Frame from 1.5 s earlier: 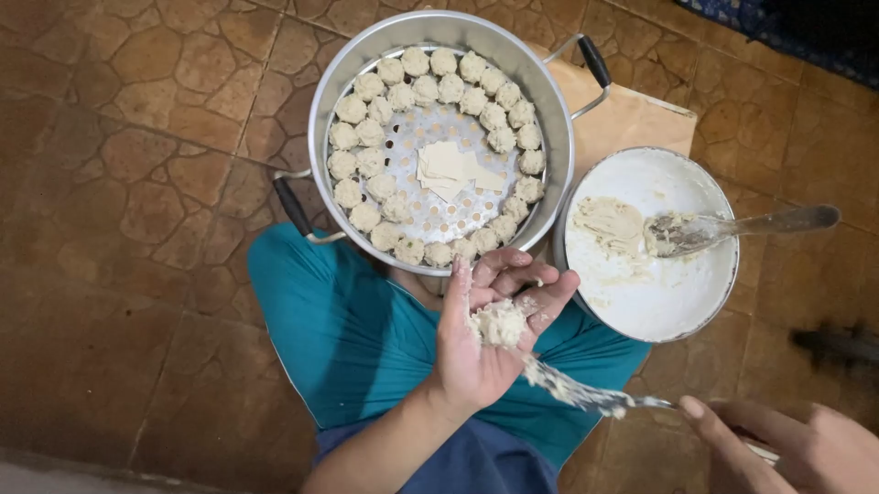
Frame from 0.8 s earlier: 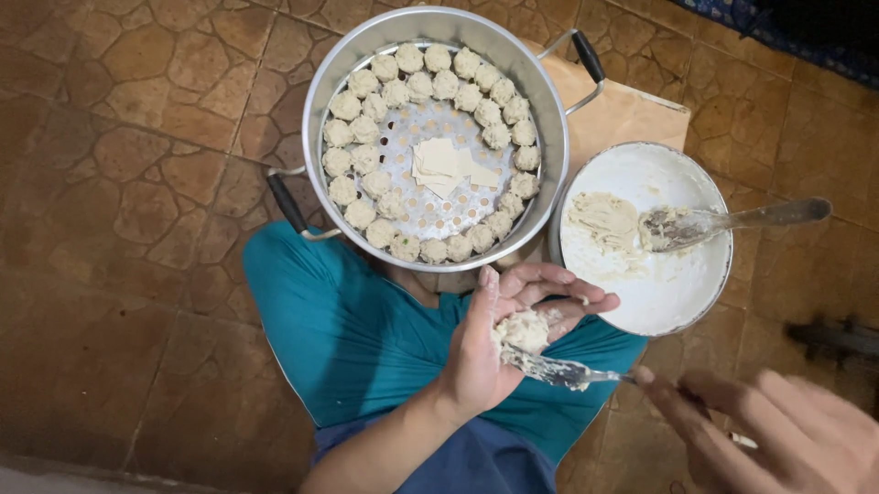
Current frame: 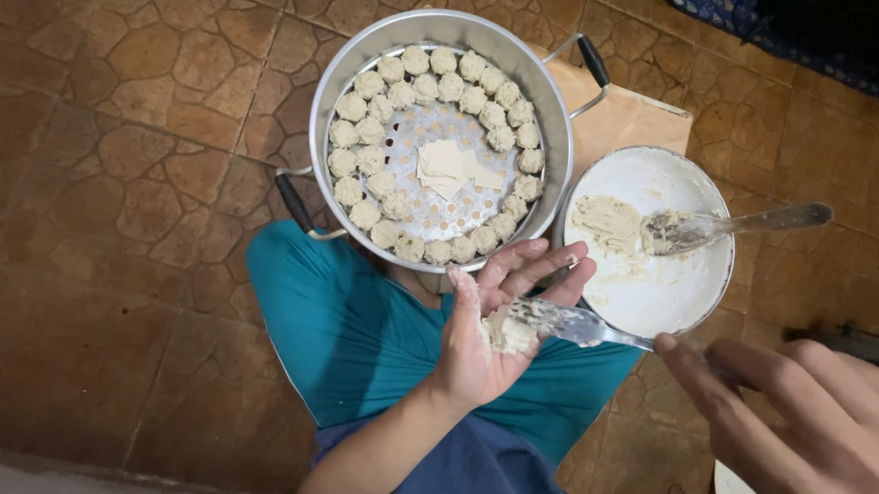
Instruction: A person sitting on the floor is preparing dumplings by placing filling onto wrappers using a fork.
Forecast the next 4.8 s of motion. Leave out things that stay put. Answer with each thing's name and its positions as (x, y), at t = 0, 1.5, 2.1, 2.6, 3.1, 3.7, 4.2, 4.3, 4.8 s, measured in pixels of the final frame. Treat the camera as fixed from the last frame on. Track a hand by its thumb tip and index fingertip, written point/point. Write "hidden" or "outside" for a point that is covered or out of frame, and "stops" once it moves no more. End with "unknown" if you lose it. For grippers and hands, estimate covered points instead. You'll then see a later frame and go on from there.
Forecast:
metal fork: (625, 339) (641, 357) (609, 380) (634, 380) (611, 342) (639, 348) (626, 361) (636, 375) (630, 361)
ball of dumpling filling: (510, 331) (513, 322) (515, 324) (511, 321) (519, 342) (505, 334) (498, 316) (498, 317) (511, 326)
left hand: (455, 272)/(543, 250) (462, 266)/(544, 255) (462, 258)/(540, 260) (459, 256)/(538, 255) (450, 274)/(564, 276) (445, 265)/(541, 259) (443, 251)/(522, 242) (444, 250)/(517, 243) (469, 247)/(544, 243)
right hand: (737, 369)/(664, 337) (734, 382)/(681, 356) (698, 413)/(645, 380) (723, 418)/(674, 383) (718, 360)/(649, 338) (743, 384)/(690, 348) (729, 386)/(653, 359) (696, 415)/(659, 390) (728, 380)/(672, 359)

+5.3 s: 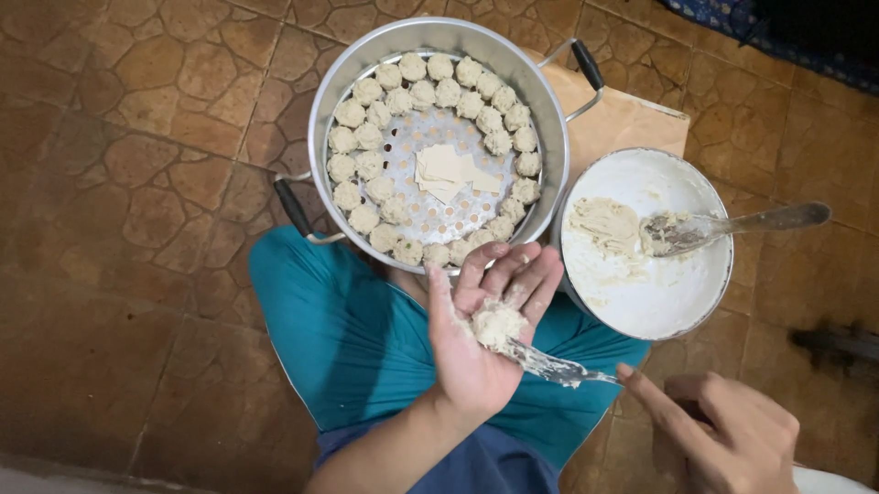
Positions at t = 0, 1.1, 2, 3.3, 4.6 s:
metal fork: (597, 376) (605, 403) (637, 392) (628, 385) (628, 423)
left hand: (430, 263)/(503, 253) (429, 257)/(497, 255) (429, 267)/(507, 258) (444, 278)/(533, 282) (437, 270)/(516, 274)
right hand: (676, 378)/(629, 358) (723, 420)/(642, 381) (745, 390)/(668, 378) (722, 383)/(655, 369) (714, 447)/(666, 419)

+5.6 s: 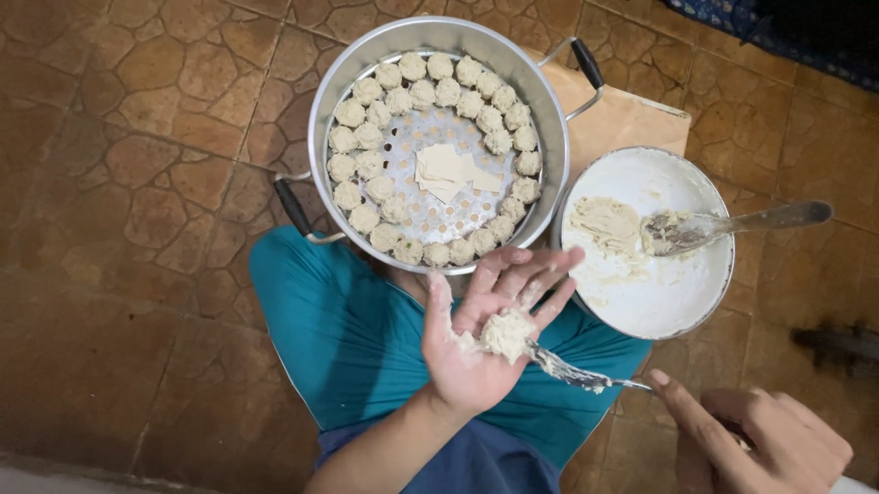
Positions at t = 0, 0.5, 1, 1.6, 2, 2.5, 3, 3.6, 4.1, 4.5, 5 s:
metal fork: (628, 383) (638, 394) (621, 367) (619, 389) (600, 383) (603, 375) (623, 381) (633, 385) (607, 363) (636, 370) (616, 360)
ball of dumpling filling: (507, 335) (501, 334) (508, 341) (493, 328) (498, 331) (493, 340) (499, 334) (507, 341) (513, 348) (512, 345) (519, 349)
left hand: (433, 272)/(528, 261) (439, 265)/(514, 264) (446, 262)/(533, 255) (426, 258)/(495, 254) (421, 267)/(501, 253) (458, 256)/(531, 251) (452, 256)/(514, 254) (459, 259)/(531, 263) (467, 270)/(544, 276) (465, 266)/(542, 275) (485, 270)/(566, 274)
right hand: (729, 396)/(660, 365) (705, 380)/(672, 378) (705, 373)/(655, 363) (712, 385)/(648, 376) (668, 386)/(624, 374) (678, 376)/(625, 367) (711, 383)/(649, 371) (702, 381)/(657, 377) (684, 382)/(641, 355) (737, 375)/(669, 356) (713, 371)/(652, 355)

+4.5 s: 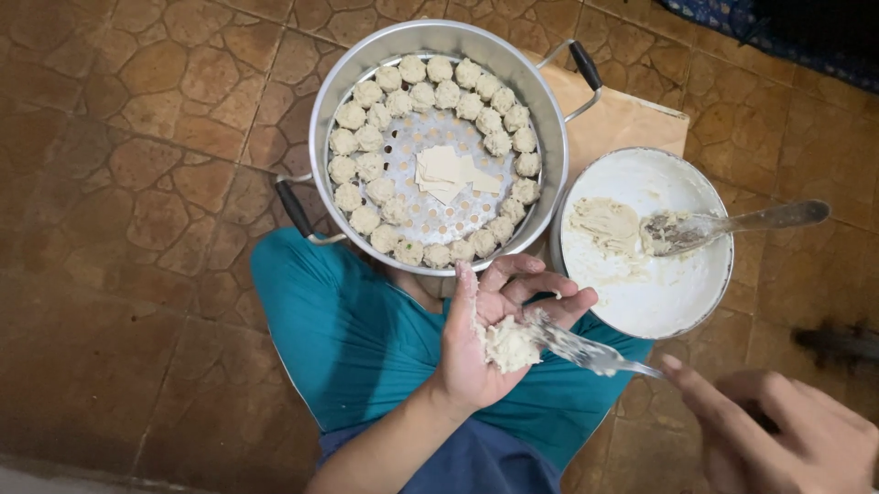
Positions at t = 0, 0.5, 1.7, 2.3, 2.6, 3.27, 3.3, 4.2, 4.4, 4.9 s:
metal fork: (635, 366) (614, 357) (624, 382) (636, 389) (629, 374) (640, 372) (640, 368) (640, 371) (674, 366) (682, 307)
ball of dumpling filling: (511, 343) (518, 347) (504, 335) (503, 332) (514, 332) (505, 324) (505, 324) (507, 324) (509, 318) (527, 320)
left hand: (463, 265)/(539, 273) (483, 269)/(564, 272) (452, 265)/(521, 263) (444, 263)/(515, 263) (460, 274)/(541, 256) (451, 263)/(520, 262) (451, 265)/(519, 263) (453, 262)/(521, 268) (452, 259)/(522, 264) (492, 266)/(544, 256)
right hand: (734, 371)/(667, 352) (710, 367)/(650, 352) (723, 390)/(650, 374) (716, 392)/(662, 383) (729, 394)/(659, 369) (716, 376)/(664, 368) (721, 372)/(668, 365) (716, 387)/(683, 363) (722, 373)/(708, 361) (714, 328)/(703, 331)

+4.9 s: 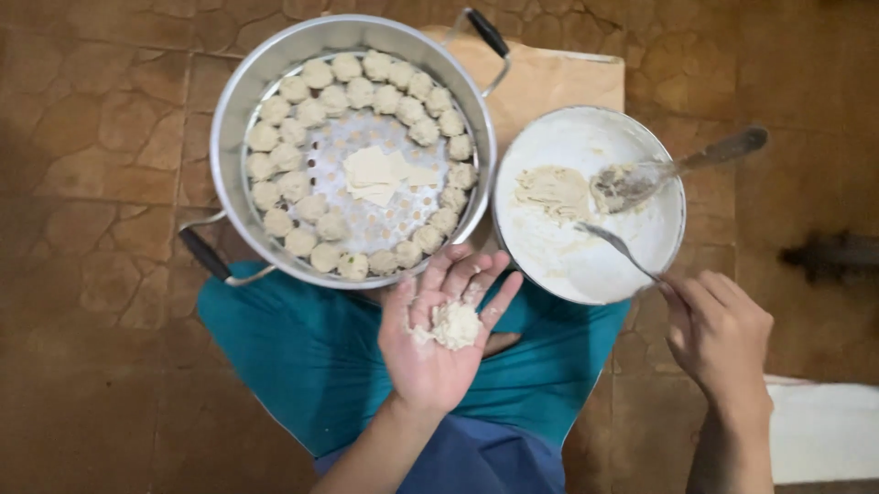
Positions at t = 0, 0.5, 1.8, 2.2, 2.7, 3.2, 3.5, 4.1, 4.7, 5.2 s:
metal fork: (639, 265) (641, 248) (644, 235) (671, 249) (634, 247) (656, 255) (600, 308) (577, 314) (583, 319) (557, 349)
ball of dumpling filling: (455, 324) (491, 313) (481, 299) (479, 301) (478, 300) (475, 299) (474, 303) (474, 320) (471, 320) (465, 316)
left hand: (408, 275)/(461, 253) (440, 263)/(501, 249) (434, 254)/(488, 242) (432, 257)/(486, 243) (429, 256)/(483, 243) (428, 255)/(484, 240) (433, 254)/(487, 243) (453, 266)/(491, 267) (446, 264)/(488, 267) (434, 261)/(478, 263)
right hand: (672, 281)/(663, 286) (665, 258)/(659, 273) (683, 249)/(672, 260) (690, 256)/(721, 283) (646, 249)/(654, 266) (680, 273)/(663, 257) (662, 327)/(620, 313) (630, 306)/(592, 303) (633, 310)/(598, 308) (632, 348)/(574, 340)

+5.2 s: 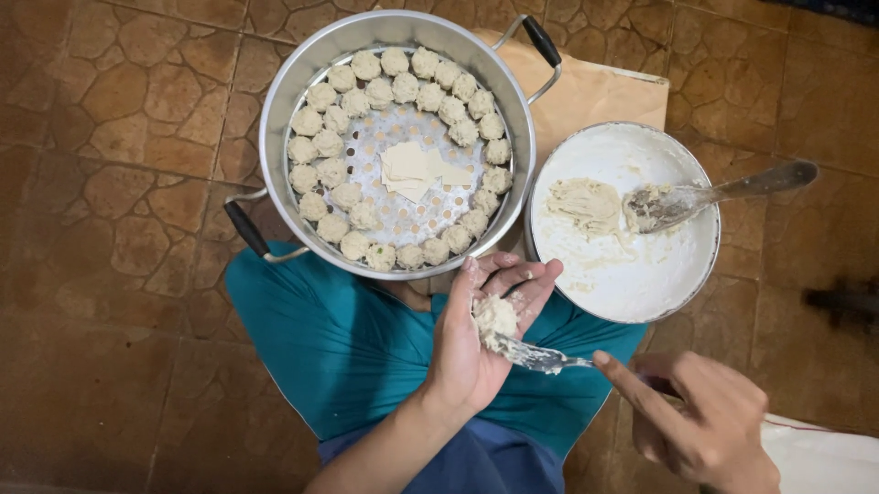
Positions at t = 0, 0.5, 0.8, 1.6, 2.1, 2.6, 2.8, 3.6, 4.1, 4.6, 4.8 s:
metal fork: (584, 362) (609, 374) (589, 344) (623, 366) (604, 351) (609, 371) (622, 368) (630, 355) (602, 375) (608, 365) (620, 370)
ball of dumpling filling: (494, 318) (494, 324) (487, 329) (490, 325) (486, 324) (486, 324) (488, 326) (488, 330) (483, 325) (486, 335) (487, 333)
left hand: (469, 261)/(513, 268) (466, 264)/(517, 271) (458, 266)/(513, 273) (449, 263)/(506, 269) (447, 262)/(505, 268) (446, 265)/(506, 268) (446, 266)/(505, 269) stops
right hand: (661, 370)/(603, 354) (675, 375)/(626, 362) (666, 348)/(612, 335) (687, 365)/(651, 362) (678, 364)/(634, 345) (654, 380)/(633, 357) (703, 411)/(660, 363) (675, 368)/(664, 352) (691, 392)/(633, 369) (684, 374)/(637, 365) (698, 378)/(649, 367)

